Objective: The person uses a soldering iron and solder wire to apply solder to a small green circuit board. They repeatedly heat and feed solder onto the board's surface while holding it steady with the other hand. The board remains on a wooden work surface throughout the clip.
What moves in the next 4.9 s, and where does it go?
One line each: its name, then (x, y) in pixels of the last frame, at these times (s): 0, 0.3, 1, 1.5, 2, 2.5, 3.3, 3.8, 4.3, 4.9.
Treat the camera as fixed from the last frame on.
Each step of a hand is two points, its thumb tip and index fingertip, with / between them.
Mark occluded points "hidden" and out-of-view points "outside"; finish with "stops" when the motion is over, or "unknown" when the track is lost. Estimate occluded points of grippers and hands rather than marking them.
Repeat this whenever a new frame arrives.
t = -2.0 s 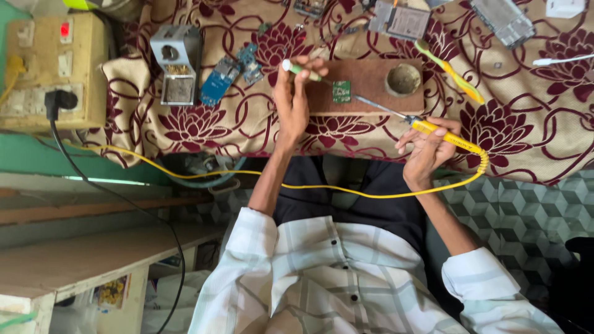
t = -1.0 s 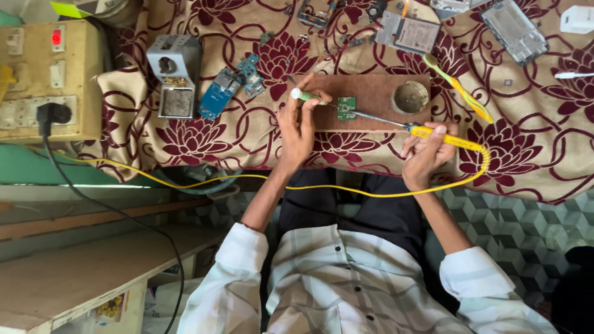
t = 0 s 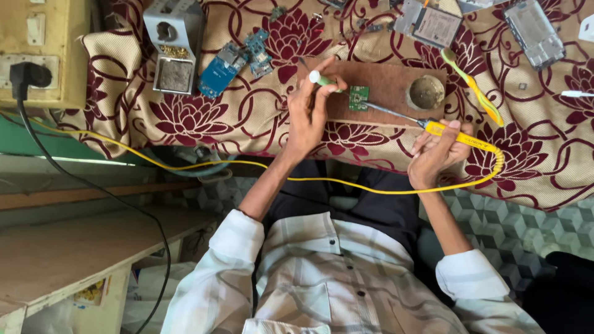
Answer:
yellow soldering iron: (438, 130) (441, 130) (442, 130) (429, 109) (410, 94) (417, 88) (439, 113) (507, 122) (512, 118) (444, 130)
left hand: (328, 86)/(331, 61) (329, 87)/(333, 62) (332, 91)/(335, 69) (331, 91)/(334, 68) (331, 94)/(336, 76) (329, 91)/(334, 70) stops
right hand: (459, 123)/(446, 128) (461, 125)/(447, 129) (460, 120)/(455, 132) (439, 99)/(444, 111) (407, 86)/(415, 102) (408, 75)/(420, 97) (456, 98)/(450, 110) (534, 110)/(522, 122) (545, 109)/(530, 120) (468, 125)/(449, 123)

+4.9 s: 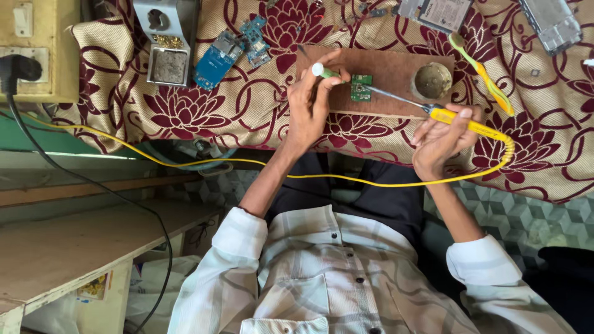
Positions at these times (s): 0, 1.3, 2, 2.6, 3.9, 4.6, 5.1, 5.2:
yellow soldering iron: (445, 117) (445, 117) (445, 116) (444, 117) (433, 64) (454, 97) (504, 117) (502, 115)
green screwdriver with white cap: (329, 74) (329, 73) (332, 74) (333, 77) (340, 76) stops
left hand: (331, 73)/(337, 53) (331, 75)/(337, 53) (334, 76)/(340, 54) (337, 77)/(343, 56) (342, 78)/(349, 56) (342, 80)/(351, 63) (343, 79)/(348, 56) (342, 80)/(347, 56)
right hand: (471, 112)/(451, 110) (467, 113)/(450, 112) (465, 111)/(450, 113) (464, 108)/(451, 115) (420, 61)/(427, 65) (458, 89)/(459, 99) (529, 106)/(518, 116) (526, 104)/(515, 114)

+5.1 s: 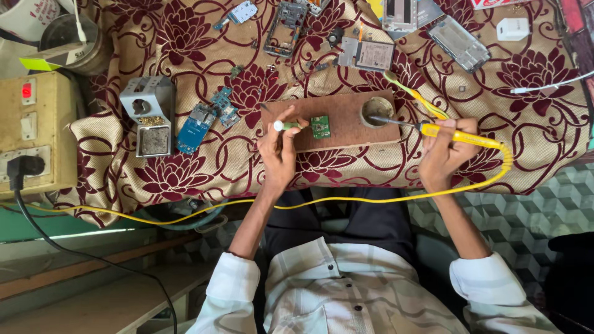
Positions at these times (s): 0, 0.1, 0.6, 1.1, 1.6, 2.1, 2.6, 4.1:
yellow soldering iron: (433, 131) (432, 130) (424, 133) (393, 141) (392, 145) (392, 147) (393, 146) (386, 148)
left hand: (292, 125)/(292, 106) (291, 125)/(291, 106) (289, 126)/(291, 107) (289, 127)/(295, 125) (291, 129)/(297, 129) (290, 130)/(295, 115) (291, 130)/(299, 126) (291, 128)/(298, 126)
right hand: (448, 118)/(445, 128) (446, 118)/(443, 127) (443, 134)/(434, 131) (408, 138)/(396, 135) (405, 140)/(396, 141) (401, 140)/(395, 142) (399, 140)/(394, 143) (394, 141)/(391, 145)

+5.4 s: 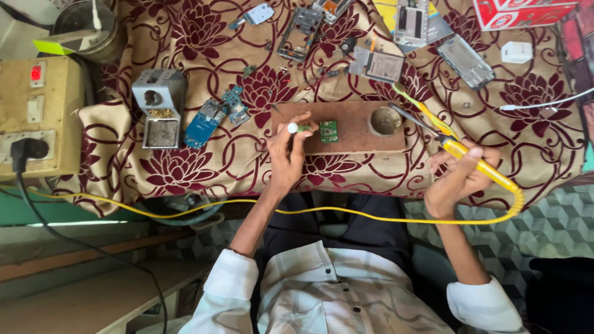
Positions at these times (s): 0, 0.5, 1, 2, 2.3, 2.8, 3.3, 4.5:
yellow soldering iron: (456, 148) (445, 140) (407, 150) (404, 154) (400, 152) (398, 154) (395, 156) (420, 156)
left hand: (301, 132)/(308, 127) (301, 131)/(307, 119) (305, 129)/(312, 122) (304, 133)/(312, 127) (305, 133)/(311, 129) (304, 133)/(312, 128) (305, 132)/(312, 130) (300, 124)/(304, 115)
right hand: (478, 149)/(468, 148) (459, 136)/(453, 143) (425, 143)/(411, 139) (419, 149)/(406, 147) (414, 148)/(404, 147) (410, 150)/(402, 149) (406, 151)/(402, 153) (440, 155)/(426, 151)

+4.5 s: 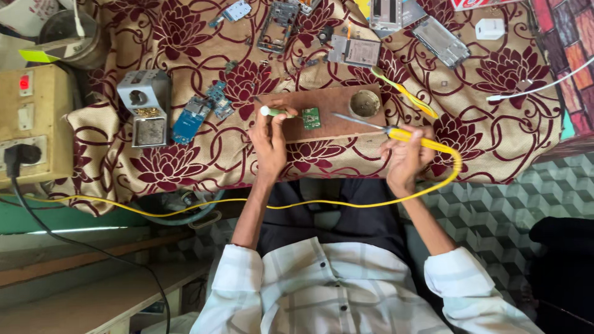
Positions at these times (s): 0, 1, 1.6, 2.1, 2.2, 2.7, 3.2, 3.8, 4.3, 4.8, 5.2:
yellow soldering iron: (403, 135) (419, 122) (412, 127) (407, 127) (409, 130) (404, 129) (398, 131) (397, 130) (387, 136) (387, 129) (386, 129)
green screwdriver with white cap: (278, 112) (268, 103) (262, 116) (281, 121) (280, 126) (274, 119) (288, 134) (277, 112) (279, 121) (282, 131) (284, 129)
left hand: (279, 111)/(283, 102) (267, 102)/(271, 91) (264, 116)/(266, 104) (282, 125)/(284, 116) (282, 124)/(284, 115) (278, 120)/(280, 111) (288, 136)/(289, 129) (276, 115)/(280, 105) (280, 121)/(283, 114) (285, 131)/(287, 124) (283, 135)/(288, 124)
right hand: (421, 132)/(409, 130) (441, 119)/(429, 121) (433, 123)/(421, 125) (429, 123)/(416, 126) (429, 123)/(417, 126) (423, 125)/(411, 126) (420, 128)/(405, 128) (417, 133)/(403, 128) (403, 134)/(390, 129) (404, 123)/(389, 124) (401, 124)/(389, 126)

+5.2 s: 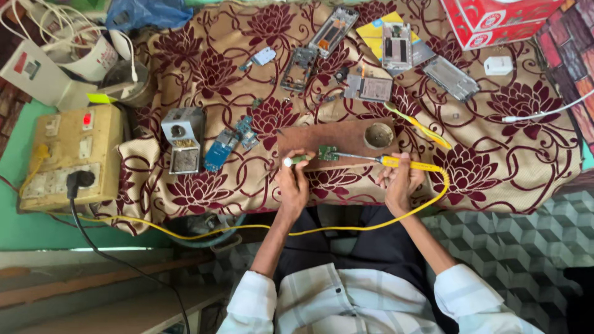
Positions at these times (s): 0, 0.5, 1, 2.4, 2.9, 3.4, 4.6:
yellow soldering iron: (394, 162) (395, 164) (397, 165) (385, 172) (385, 173) (435, 160) (401, 163)
right hand: (407, 158)/(396, 160) (408, 157)/(399, 161) (411, 158)/(399, 162) (392, 168)/(391, 172) (397, 167)/(393, 171) (452, 152)/(445, 160) (413, 161)/(405, 160)

